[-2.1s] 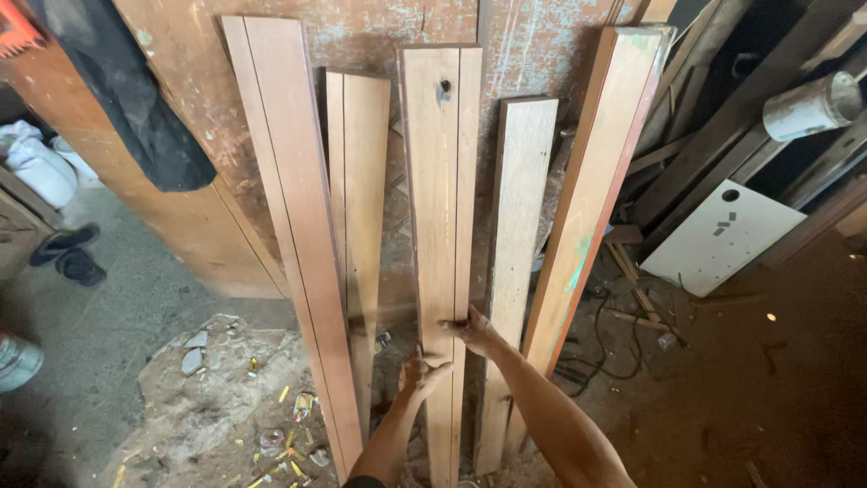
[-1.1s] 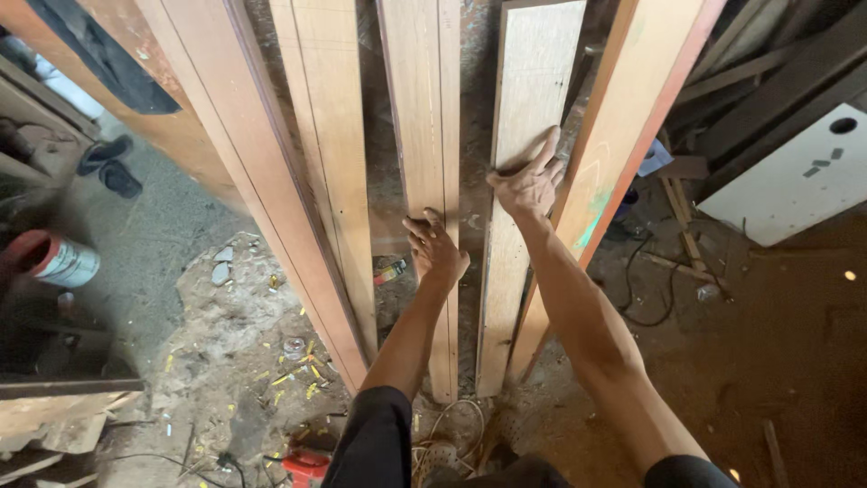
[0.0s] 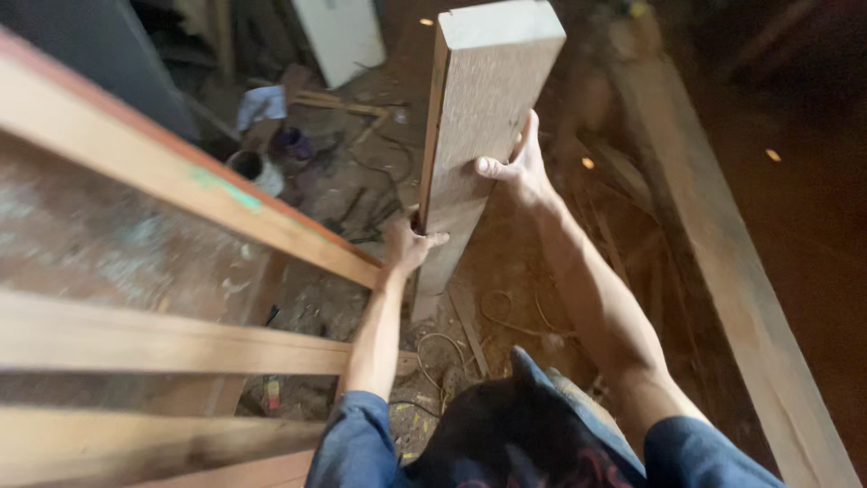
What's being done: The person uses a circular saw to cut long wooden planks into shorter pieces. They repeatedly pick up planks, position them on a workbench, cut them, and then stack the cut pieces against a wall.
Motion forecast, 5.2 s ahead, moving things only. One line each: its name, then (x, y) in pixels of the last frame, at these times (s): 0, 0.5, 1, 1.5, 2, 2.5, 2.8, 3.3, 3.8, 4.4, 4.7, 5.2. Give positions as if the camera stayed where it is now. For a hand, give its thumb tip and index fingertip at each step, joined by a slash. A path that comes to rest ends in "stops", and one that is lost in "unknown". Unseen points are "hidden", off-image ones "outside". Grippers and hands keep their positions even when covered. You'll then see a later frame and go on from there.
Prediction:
pale wooden plank: (463, 197) (607, 284) (649, 358) outside (734, 391) (715, 356) (710, 341) (752, 351) (764, 370) stops
left hand: (446, 236)/(431, 210) (571, 308)/(550, 271) (588, 343)/(587, 318) (739, 462)/(722, 416) outside/(832, 455) (730, 404)/(819, 431) (729, 373)/(804, 408) (728, 321)/(802, 336) (734, 450)/(789, 439) outside outside outside
right hand: (478, 171)/(508, 105) (691, 299)/(677, 264) (752, 366)/(757, 360) outside outside outside outside outside outside outside outside outside

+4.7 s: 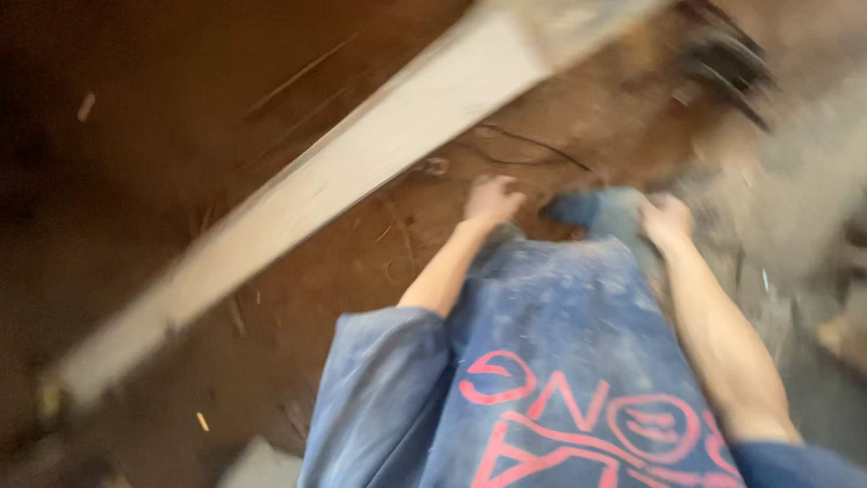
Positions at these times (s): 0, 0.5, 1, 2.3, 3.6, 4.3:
red and grey circular saw: (722, 64) (722, 64) (733, 54) outside outside outside
left hand: (519, 201)/(509, 183) (612, 181)/(593, 173) (707, 115)/(689, 112) (520, 237)/(512, 232) (513, 59)/(511, 90) (525, 53)/(531, 61)
right hand: (642, 204)/(645, 204) (706, 134)/(707, 136) (709, 88)/(709, 71) outside outside (666, 3)/outside

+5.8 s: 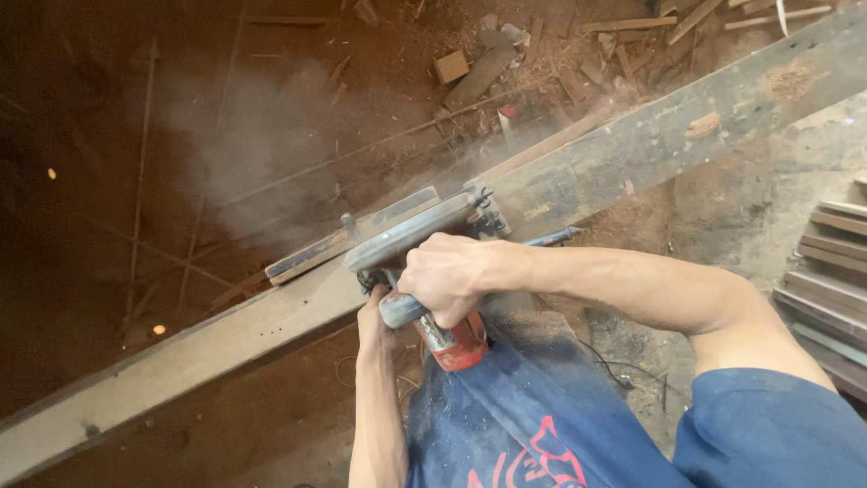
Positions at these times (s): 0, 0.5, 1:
left hand: (383, 286)/(394, 288) (369, 285)/(381, 292) (387, 262)/(390, 265)
right hand: (444, 313)/(434, 297) (414, 317)/(403, 306) (408, 303)/(380, 273)

